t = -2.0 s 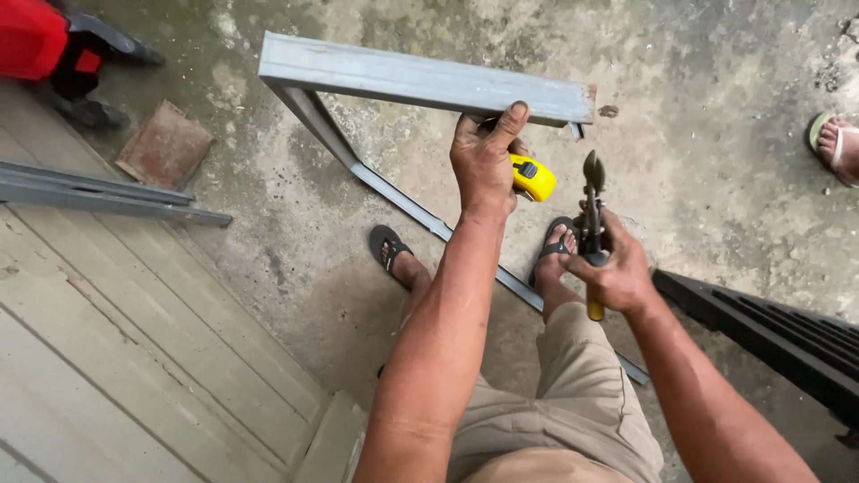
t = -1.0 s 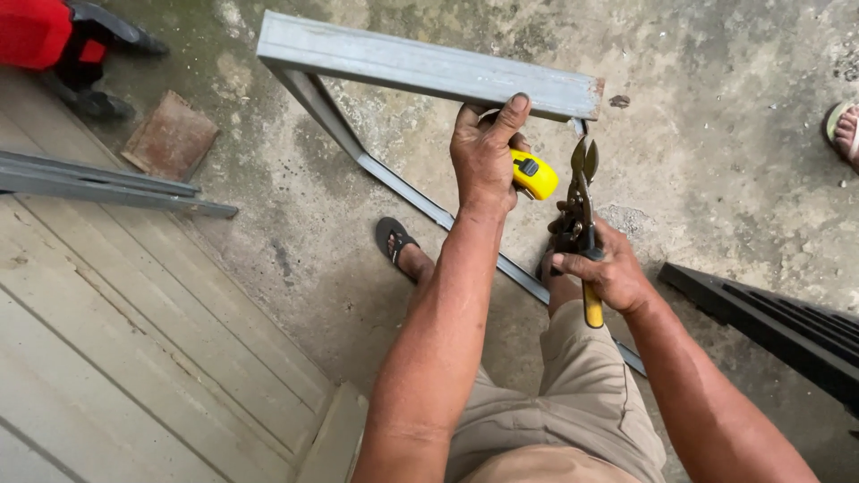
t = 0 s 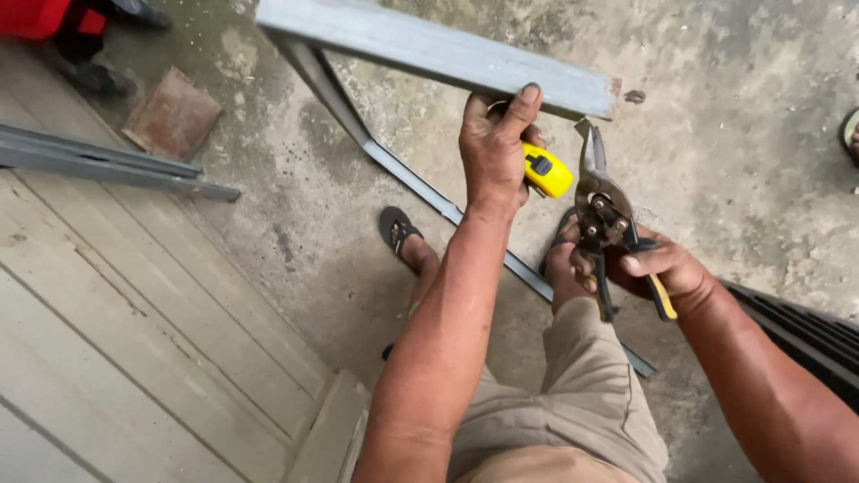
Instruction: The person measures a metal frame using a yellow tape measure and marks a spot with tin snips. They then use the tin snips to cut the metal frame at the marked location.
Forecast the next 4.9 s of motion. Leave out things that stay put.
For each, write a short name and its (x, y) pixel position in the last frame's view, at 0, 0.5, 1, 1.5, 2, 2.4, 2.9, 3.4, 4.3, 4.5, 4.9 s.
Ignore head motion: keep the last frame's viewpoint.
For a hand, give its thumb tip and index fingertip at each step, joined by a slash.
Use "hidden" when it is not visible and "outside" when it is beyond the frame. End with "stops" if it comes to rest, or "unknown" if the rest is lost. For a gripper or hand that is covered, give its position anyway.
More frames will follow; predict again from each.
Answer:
bent grey metal frame: (432, 52) (436, 42) (441, 56) (409, 59) (397, 94) (407, 95) (403, 110) (412, 80) (443, 61) (456, 49) (450, 41)
yellow tape measure: (546, 170) (535, 172) (530, 186) (509, 192) (505, 209) (509, 215) (517, 209) (519, 201) (559, 161) (573, 149) (566, 136)
tin snips with yellow-black handles: (607, 217) (605, 230) (604, 212) (630, 231) (592, 265) (582, 272) (623, 199) (617, 249) (619, 186) (614, 177) (611, 206)
left hand: (535, 90)/(518, 96) (525, 95)/(510, 95) (524, 107)/(512, 109) (497, 101)/(482, 113) (489, 127)/(472, 139) (499, 133)/(485, 138) (503, 133)/(492, 141) (507, 123)/(493, 131) (547, 84)/(528, 100) (563, 75)/(545, 89) (555, 61)/(539, 73)
right hand: (618, 263)/(585, 243) (621, 269)/(583, 242) (603, 261)/(610, 214) (629, 263)/(645, 208) (597, 318)/(554, 264) (602, 326)/(541, 282) (636, 240)/(636, 204) (632, 297)/(606, 296) (588, 228)/(620, 163) (580, 213)/(606, 158) (598, 251)/(587, 208)

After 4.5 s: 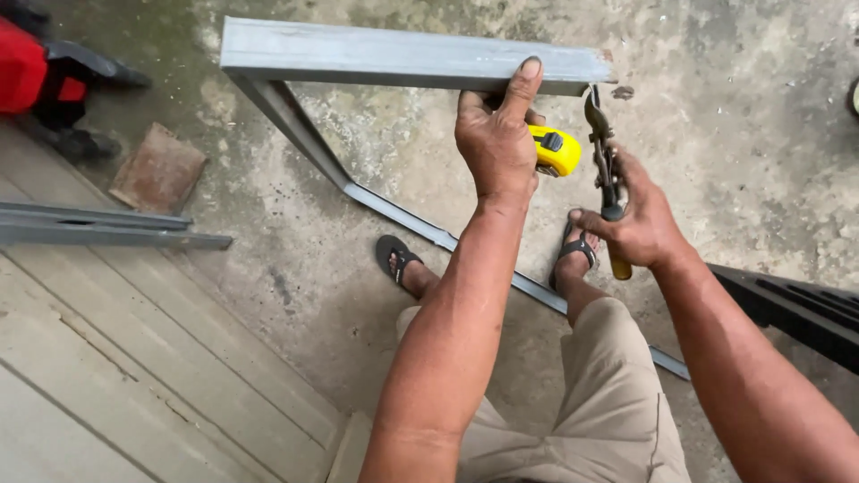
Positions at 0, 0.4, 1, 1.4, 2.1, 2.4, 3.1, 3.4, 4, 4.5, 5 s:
bent grey metal frame: (409, 58) (401, 49) (409, 39) (402, 31) (442, 37) (482, 64) (484, 98) (482, 101) (468, 104) (458, 96) (447, 103)
yellow tape measure: (554, 149) (545, 135) (531, 163) (499, 174) (508, 184) (534, 218) (557, 283) (578, 301) (449, 265) (524, 318) (515, 321)
tin snips with yellow-black handles: (608, 174) (609, 207) (573, 219) (546, 208) (686, 91) (588, 79) (573, 112) (562, 116) (550, 121) (541, 119) (534, 116)
left hand: (530, 68)/(514, 87) (519, 55)/(505, 72) (511, 62)/(493, 79) (481, 64)/(469, 78) (505, 78)/(497, 82) (543, 121)/(537, 121) (558, 212)/(567, 213) (567, 209)/(567, 234) (539, 238)/(540, 233) (538, 233)/(534, 247) (543, 238)/(540, 252)
right hand: (576, 218)/(596, 155) (603, 258)/(584, 212) (565, 264)/(558, 214) (546, 253)/(539, 192) (625, 151)/(645, 76) (580, 137)/(564, 120) (563, 169)/(555, 141) (558, 174)/(534, 132) (553, 183)/(541, 159) (537, 183)/(533, 154) (527, 189)/(525, 152)

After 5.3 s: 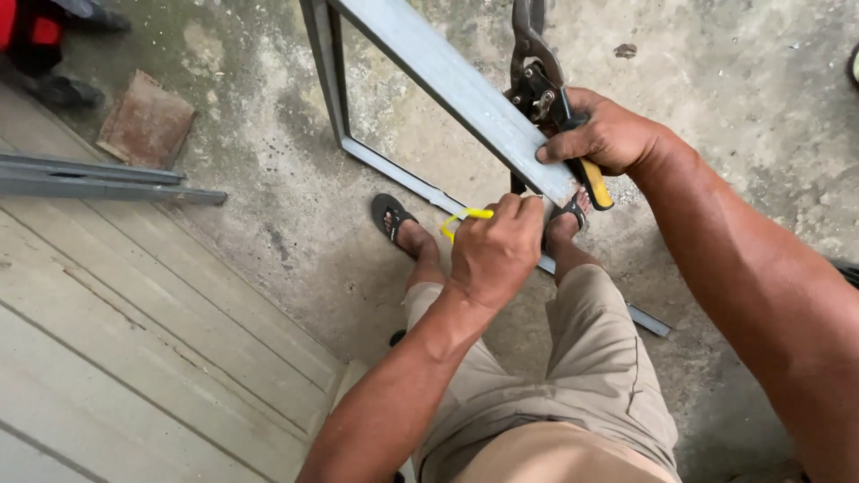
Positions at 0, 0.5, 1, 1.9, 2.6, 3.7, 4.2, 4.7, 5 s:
bent grey metal frame: (440, 78) (434, 79) (451, 73) (448, 5) (475, 22) outside (464, 7) (467, 46) (470, 49)
yellow tape measure: (472, 216) (489, 215) (500, 271) (538, 141) (575, 125) (548, 99) (548, 123) (572, 127) (569, 129)
tin snips with yellow-black handles: (540, 91) (546, 95) (553, 85) (618, 207) (576, 182) (572, 180) (594, 167) (600, 128) (605, 121)
left hand: (530, 203)/(527, 222) (549, 209)/(541, 227) (524, 195)/(521, 191) (539, 41)/(530, 67) (576, 26)/(566, 43) outside/(532, 22) (557, 27)/(560, 51) (566, 42)/(561, 62) (565, 51)/(558, 64)
right hand: (540, 157)/(524, 125) (550, 155)/(532, 125) (561, 147)/(556, 132) (620, 249)/(581, 204) (548, 200)/(572, 146) (572, 214)/(566, 145) (568, 208)/(578, 168) (562, 164)/(622, 118) (567, 159)/(633, 110)

